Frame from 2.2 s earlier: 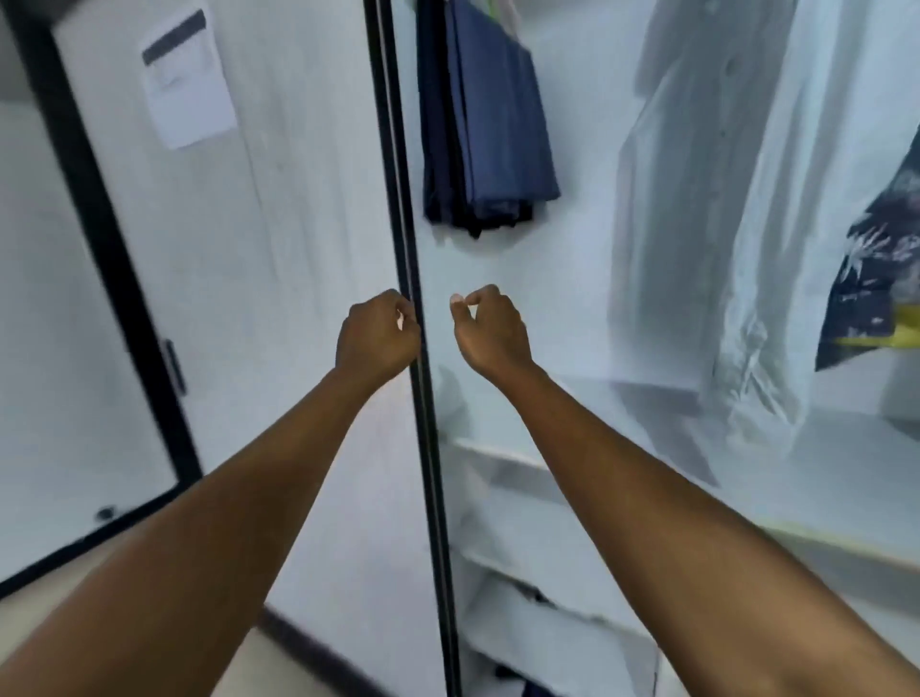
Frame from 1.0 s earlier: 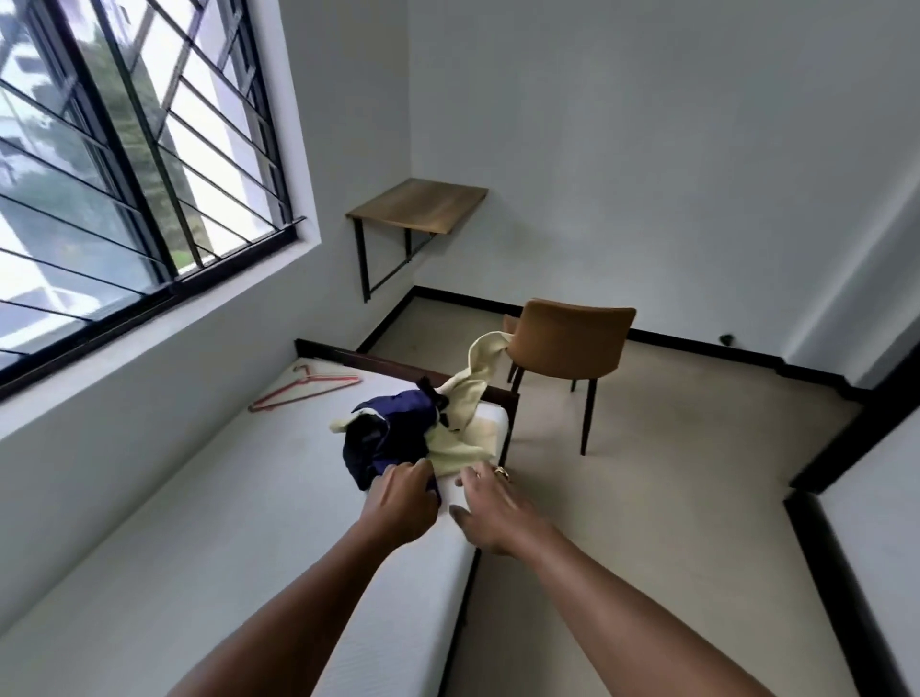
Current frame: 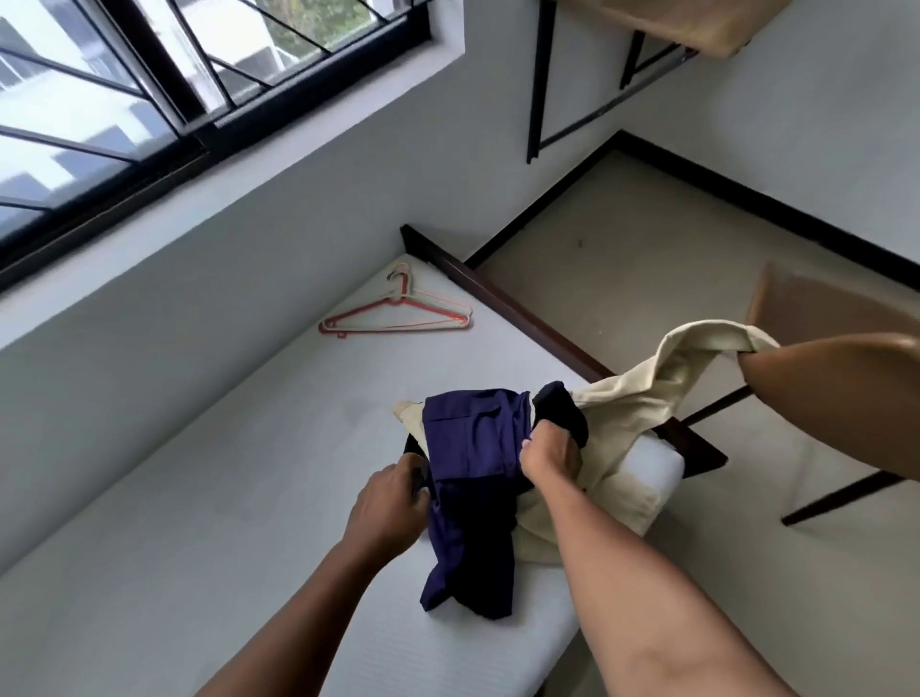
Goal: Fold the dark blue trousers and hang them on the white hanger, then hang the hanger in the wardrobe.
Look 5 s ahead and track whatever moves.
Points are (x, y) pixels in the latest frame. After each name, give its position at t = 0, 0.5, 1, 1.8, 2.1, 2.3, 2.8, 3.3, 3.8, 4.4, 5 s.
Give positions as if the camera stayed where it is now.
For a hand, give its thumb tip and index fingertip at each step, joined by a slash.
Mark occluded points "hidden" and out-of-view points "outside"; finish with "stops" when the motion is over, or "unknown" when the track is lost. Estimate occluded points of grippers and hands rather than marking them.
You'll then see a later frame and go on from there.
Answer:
dark blue trousers: (474, 486) (418, 530) hidden hidden hidden hidden hidden hidden hidden hidden hidden
left hand: (420, 485)/(424, 467) (350, 465)/(349, 424) unknown
right hand: (528, 443)/(534, 440) (415, 392)/(421, 399) unknown

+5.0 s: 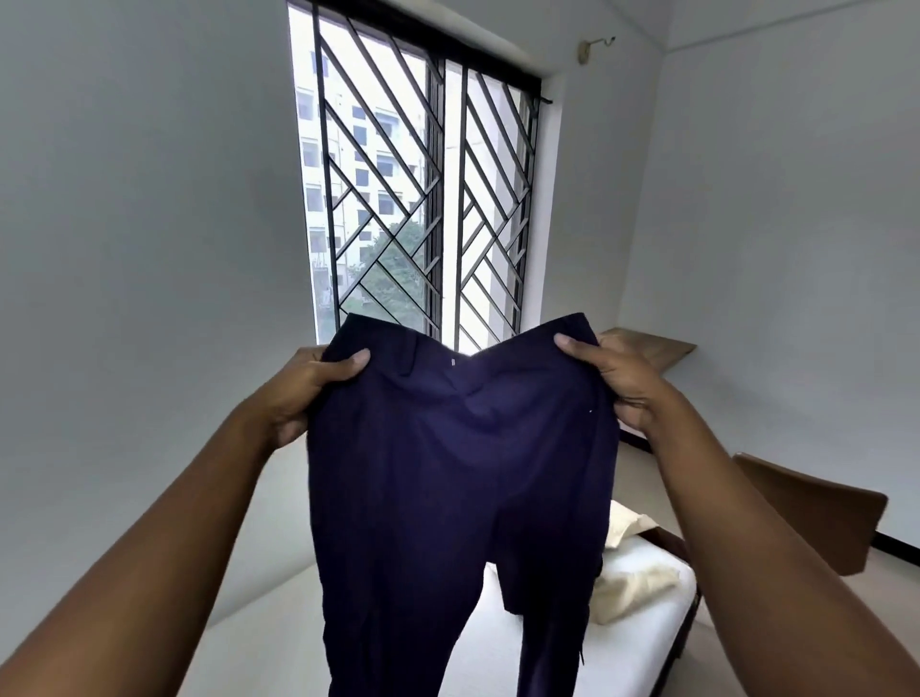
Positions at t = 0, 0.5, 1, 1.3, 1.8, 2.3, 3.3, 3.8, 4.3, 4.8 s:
dark blue trousers: (453, 503) (459, 531) (452, 543) (447, 506) (450, 568) (438, 520) (419, 517) (496, 558) (476, 613) (468, 636)
left hand: (378, 358)/(379, 366) (416, 342)/(409, 340) (484, 310)/(462, 335) (436, 318)/(448, 294) (354, 355)/(368, 338) (405, 347)/(422, 324) (349, 344)/(362, 316) (388, 322)/(405, 287) (410, 379)/(413, 362) (430, 533)/(434, 524)
right hand: (554, 348)/(550, 354) (526, 331)/(538, 336) (483, 323)/(457, 327) (519, 356)/(534, 333) (506, 377)/(500, 360) (525, 388)/(500, 363) (513, 354)/(519, 363) (521, 348)/(520, 341) (485, 454)/(483, 422) (497, 517)/(495, 496)

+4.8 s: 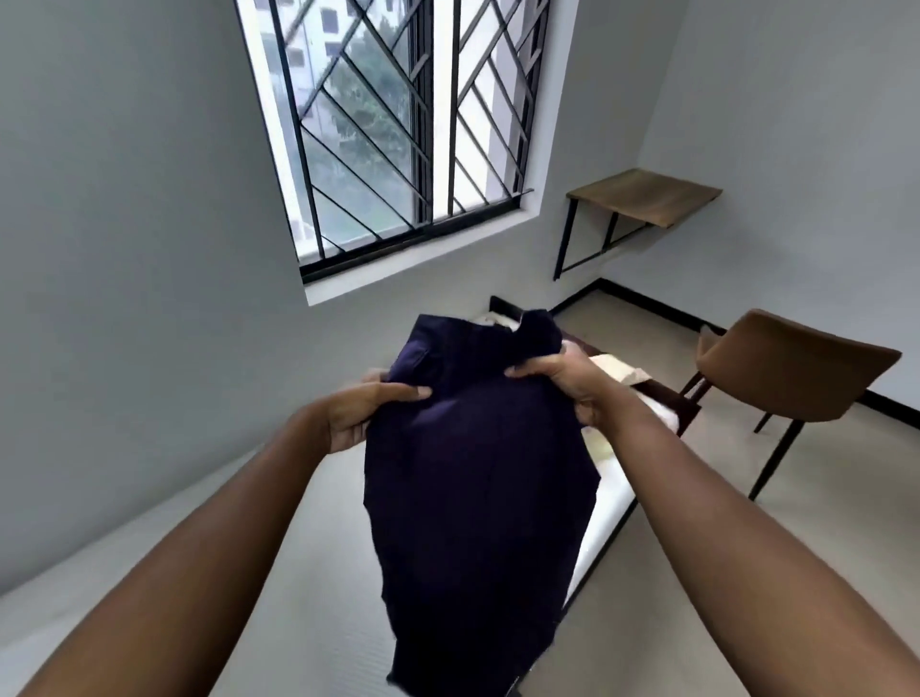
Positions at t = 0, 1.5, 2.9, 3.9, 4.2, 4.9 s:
dark blue trousers: (474, 503) (439, 523) (448, 519) (448, 527) (453, 525) (444, 529)
left hand: (429, 402)/(434, 389) (412, 573)/(404, 567) (419, 620)/(418, 642) (396, 658)/(368, 663) outside (388, 636)/(390, 629)
right hand: (509, 382)/(506, 359) (442, 556)/(463, 555) (476, 627)/(461, 638) (481, 648)/(471, 652) (460, 667)/(458, 670) (421, 658)/(415, 649)

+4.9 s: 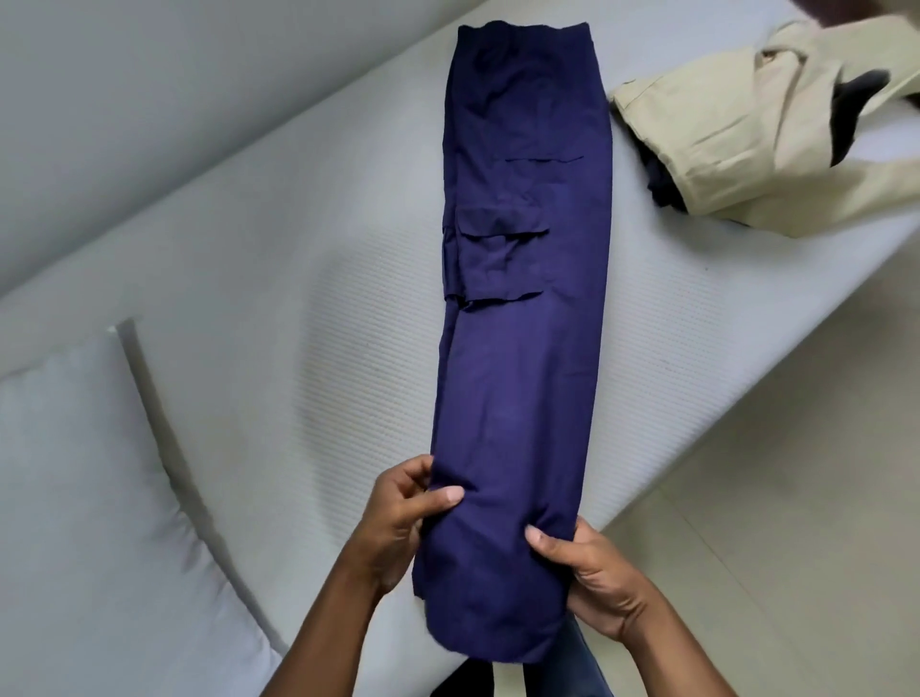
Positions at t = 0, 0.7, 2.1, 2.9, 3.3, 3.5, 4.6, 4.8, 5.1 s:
dark blue trousers: (520, 309) (514, 291) (483, 161) (483, 161) (483, 161) (483, 161) (483, 161) (483, 161) (515, 280)
white hanger: hidden hidden hidden outside outside outside (523, 461) (520, 490) (503, 514)
left hand: (462, 503)/(463, 479) (430, 554)/(411, 546) (731, 30)/(696, 34) (670, 85)/(637, 81) (670, 76)/(640, 80) (667, 48)/(645, 66) (496, 505)/(500, 516) (428, 604)/(435, 591) (436, 605)/(418, 605)
right hand: (517, 544)/(503, 517) (518, 561)/(536, 542) outside outside outside outside (554, 422)/(563, 432) (528, 448)/(531, 449) (533, 476)/(529, 485)

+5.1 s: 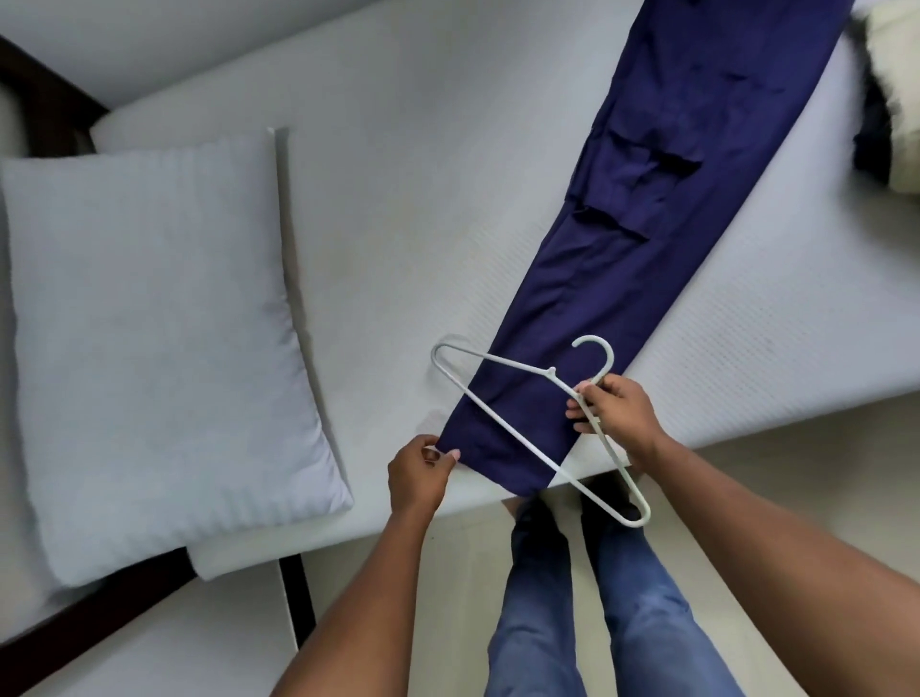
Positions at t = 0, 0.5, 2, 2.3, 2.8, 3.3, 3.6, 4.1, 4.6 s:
white hanger: (542, 410) (522, 425) (527, 425) (530, 422) (582, 335) (587, 323) (588, 310) (586, 310) (571, 311)
left hand: (457, 454)/(443, 448) (457, 422)/(478, 418) (422, 411)/(463, 427) (487, 426)/(477, 433) (480, 438)/(486, 416) (489, 406)/(461, 408) (485, 403)/(482, 408) (496, 392)/(487, 394) (494, 380)/(489, 376)
right hand: (583, 388)/(576, 395) (572, 419)/(564, 421) (564, 409)/(565, 419) (572, 413)/(567, 413) (625, 319)/(623, 320) (629, 315)/(628, 317) (628, 300)/(627, 303) (628, 300)/(627, 304) (605, 307)/(602, 312)

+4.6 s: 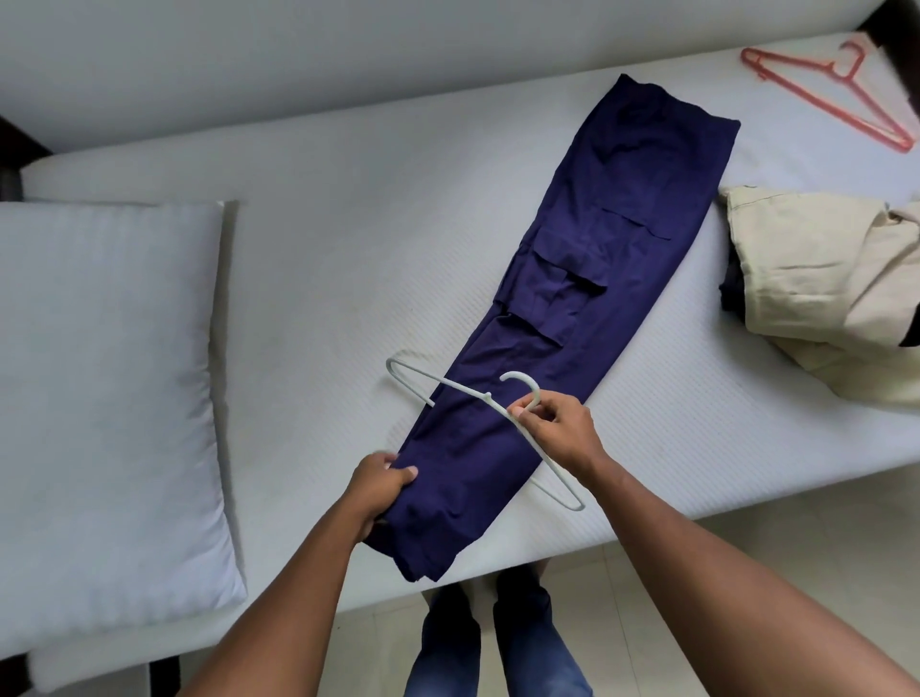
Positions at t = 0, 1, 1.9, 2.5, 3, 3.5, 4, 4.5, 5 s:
dark blue trousers: (558, 309) (556, 307) (613, 239) (588, 262) (594, 256) (595, 249) (599, 246) (599, 238) (603, 236)
white hanger: (486, 412) (467, 459) (600, 271) (566, 299) (565, 295) (562, 295) (595, 265) (598, 251) (598, 254)
left hand: (411, 471)/(407, 465) (448, 442)/(454, 442) (579, 271)/(581, 267) (542, 297)/(542, 295) (545, 295)/(548, 290) (543, 293)/(547, 289) (575, 254)/(571, 255) (583, 247)/(584, 245) (582, 246)/(583, 245)
right hand: (516, 412)/(513, 416) (599, 351)/(582, 345) (726, 79)/(775, 23) (657, 242)/(686, 247) (683, 194)/(682, 208) (666, 137)/(700, 113) (646, 178)/(656, 169) (724, 154)/(720, 165) (745, 104)/(736, 107)

